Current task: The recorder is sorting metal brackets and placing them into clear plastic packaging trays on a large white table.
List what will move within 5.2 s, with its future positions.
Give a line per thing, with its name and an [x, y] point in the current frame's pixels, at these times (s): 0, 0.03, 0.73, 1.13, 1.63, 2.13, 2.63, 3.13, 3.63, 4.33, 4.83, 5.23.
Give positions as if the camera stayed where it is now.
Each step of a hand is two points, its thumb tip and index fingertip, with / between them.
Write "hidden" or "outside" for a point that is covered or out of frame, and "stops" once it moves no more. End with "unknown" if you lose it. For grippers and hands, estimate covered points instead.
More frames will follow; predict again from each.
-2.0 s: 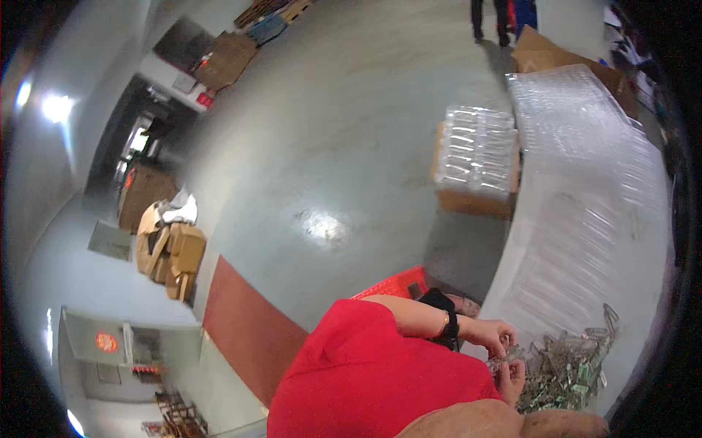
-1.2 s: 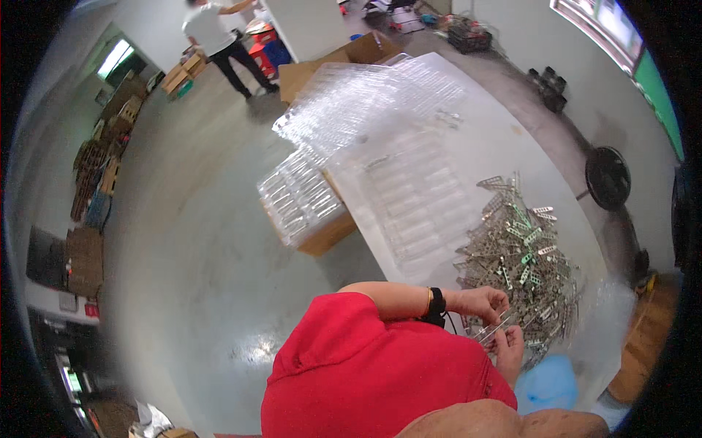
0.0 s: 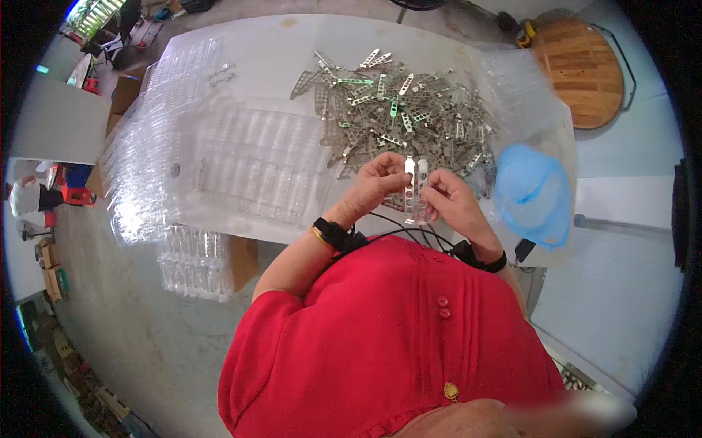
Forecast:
perforated metal bracket: [409, 189] [408, 189] [406, 190] [410, 197] [407, 196] [403, 193] [395, 203] [382, 189] [388, 189] [384, 195] [395, 191] [394, 190]
perforated metal bracket: [422, 191] [422, 190] [423, 190] [418, 200] [415, 194] [408, 194] [401, 203] [396, 196] [394, 190] hidden hidden hidden
left hand: [408, 178]/[410, 164] [407, 177]/[408, 164] [403, 173]/[400, 169] [408, 177]/[406, 175] [402, 178]/[400, 180] [396, 182]/[406, 177] [394, 194]/[402, 191] [381, 173]/[381, 173] [385, 177]/[387, 175] [388, 182]/[390, 183] [388, 190]/[385, 192] [390, 189]/[388, 191]
right hand: [425, 190]/[427, 191] [424, 189]/[427, 191] [424, 188]/[428, 190] [421, 192]/[425, 193] [415, 195]/[416, 196] [410, 188]/[413, 191] [404, 198]/[406, 201] [405, 187]/[408, 193] [397, 188]/[400, 191] [392, 191]/[397, 191] [393, 195]/[400, 190] [403, 190]/[400, 186]

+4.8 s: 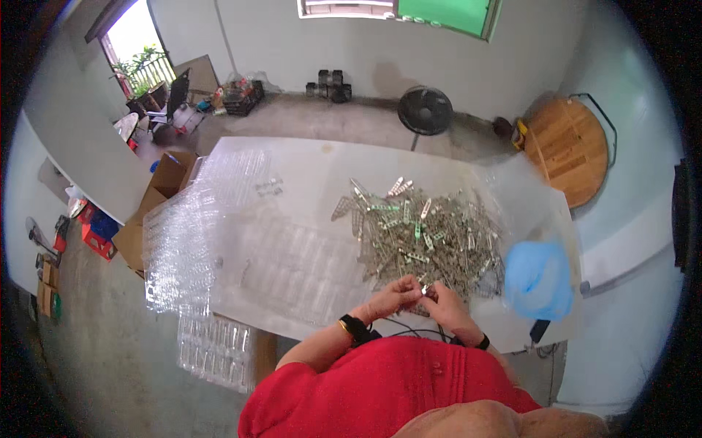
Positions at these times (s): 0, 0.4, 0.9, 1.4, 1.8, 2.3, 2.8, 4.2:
perforated metal bracket: [424, 292] [424, 291] [429, 288] [427, 297] [434, 303] [448, 300] [457, 301] [428, 280]
small clear plastic bag: hidden hidden hidden hidden hidden hidden [522, 280] [502, 252]
left hand: [419, 292]/[417, 294] [421, 290]/[419, 293] [422, 289]/[423, 289] [421, 304]/[423, 305] [429, 313]/[431, 313] [446, 305]/[443, 311] [458, 304]/[453, 311] [435, 268]/[438, 272]
right hand: [424, 295]/[428, 292] [431, 290]/[428, 288] [439, 284]/[437, 282] [442, 288]/[441, 289] [448, 297]/[447, 300] [502, 283]/[500, 285] [538, 272]/[540, 266] [526, 260]/[524, 258]

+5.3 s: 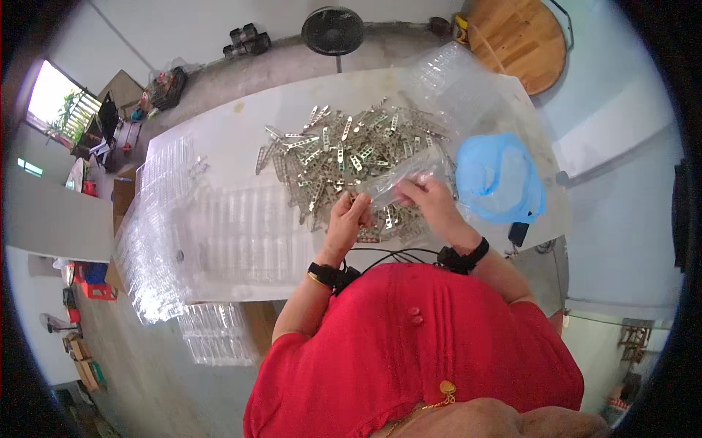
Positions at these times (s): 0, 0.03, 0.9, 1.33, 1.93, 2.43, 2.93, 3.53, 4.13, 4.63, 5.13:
perforated metal bracket: [360, 208] [359, 209] [342, 218] [326, 219] [326, 223] [316, 204] [316, 205] [317, 206] [319, 221] [326, 211] [329, 218]
small clear plastic bag: [404, 180] [403, 179] [381, 187] [377, 200] [373, 201] [365, 195] [366, 192] [368, 193] [373, 201] stops
left hand: [360, 195]/[363, 203] [362, 195]/[365, 203] [347, 208]/[350, 212] [335, 214]/[339, 220] [336, 217]/[339, 225] [324, 207]/[331, 213] [325, 206]/[330, 212] [325, 209]/[333, 215] [325, 209]/[332, 213] [330, 211]/[338, 209] [335, 210]/[342, 209]
right hand: [401, 186]/[399, 188] [400, 187]/[398, 189] [375, 201]/[374, 205] [368, 215]/[375, 215] [360, 211]/[366, 211] [352, 209]/[357, 209] [354, 195]/[356, 201] [356, 198]/[360, 201] [356, 211]/[360, 210] [348, 210]/[353, 211] [366, 199]/[366, 206]

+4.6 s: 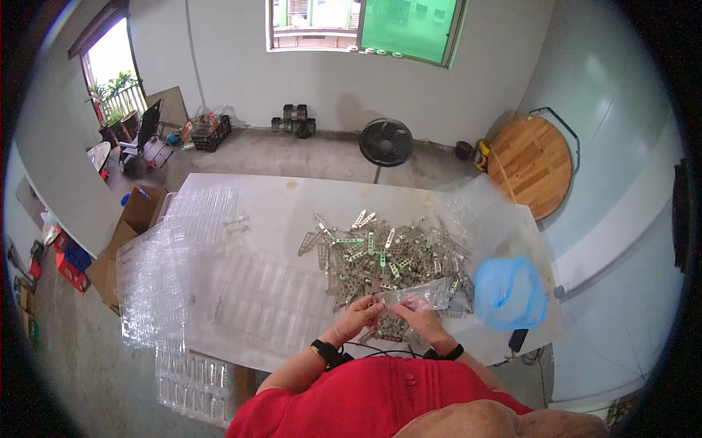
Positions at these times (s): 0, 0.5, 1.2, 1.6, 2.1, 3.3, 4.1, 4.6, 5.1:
perforated metal bracket: [375, 303] [375, 310] [388, 306] [381, 296] [388, 309] [393, 316] [392, 313] [395, 316] [397, 319]
small clear plastic bag: [417, 297] [417, 298] [435, 287] [438, 281] [435, 282] [417, 304] [415, 299] [417, 303] [418, 306]
left hand: [381, 304]/[385, 305] [382, 304]/[387, 305] [398, 300]/[399, 293] [385, 298]/[390, 299] [385, 311]/[390, 316] [388, 327]/[389, 323] [387, 315]/[384, 319] [385, 320]/[387, 320] [385, 323]/[387, 326]
right hand: [396, 307]/[397, 308] [410, 300]/[406, 306] [418, 298]/[415, 304] [436, 285]/[431, 293] [431, 290]/[428, 297] [402, 320]/[402, 323] [394, 320]/[392, 316] [407, 317]/[400, 302] [411, 316]/[407, 309]

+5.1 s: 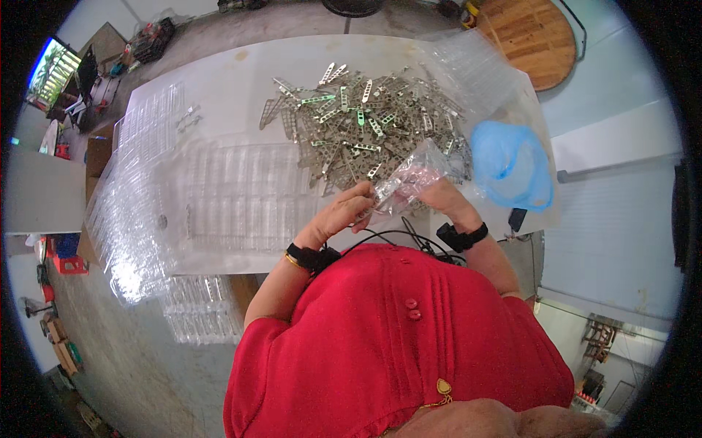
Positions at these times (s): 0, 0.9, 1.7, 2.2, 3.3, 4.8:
perforated metal bracket: [384, 194] [385, 193] [371, 178] [375, 182] [383, 173] [375, 176]
small clear plastic bag: [409, 176] [400, 178] [377, 171] [378, 180] [383, 177] [375, 176]
left hand: [369, 202]/[372, 204] [369, 204]/[380, 180] [371, 186]/[366, 174] [370, 190]/[370, 187] [364, 185]/[358, 183] [355, 181]/[353, 182]
right hand: [401, 189]/[395, 179] [396, 190]/[387, 178] [391, 182]/[386, 179] [379, 189]/[378, 186] [398, 169]/[399, 171] [397, 169]/[395, 168]

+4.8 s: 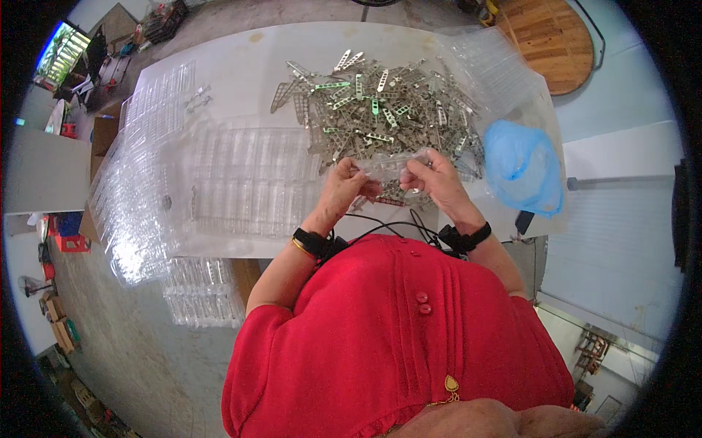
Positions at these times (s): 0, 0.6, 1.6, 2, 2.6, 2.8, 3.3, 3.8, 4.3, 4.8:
perforated metal bracket: [389, 168] [400, 167] [399, 171] [387, 166] [223, 153] [189, 171] [193, 158] [196, 159] [202, 157] [202, 154]
small clear plastic bag: [389, 168] [395, 169] [398, 178] [388, 168] [223, 153] [189, 171] [193, 158] [196, 159] [202, 157] [202, 154]
left hand: [368, 171]/[366, 171] [354, 170]/[353, 166] [389, 184]/[390, 181] [376, 185]/[377, 179] [226, 167]/[226, 167] [195, 183]/[195, 184] [194, 169]/[194, 172] [194, 169]/[195, 171] [204, 171]/[202, 169] [205, 174]/[200, 171]
right hand: [413, 162]/[410, 161] [424, 162]/[424, 165] [404, 171]/[404, 167] [392, 169]/[393, 164] [404, 158]/[398, 146] [415, 161]/[410, 152] [416, 176]/[412, 171] [408, 182]/[404, 181] [404, 181]/[401, 182] [407, 176]/[403, 176]

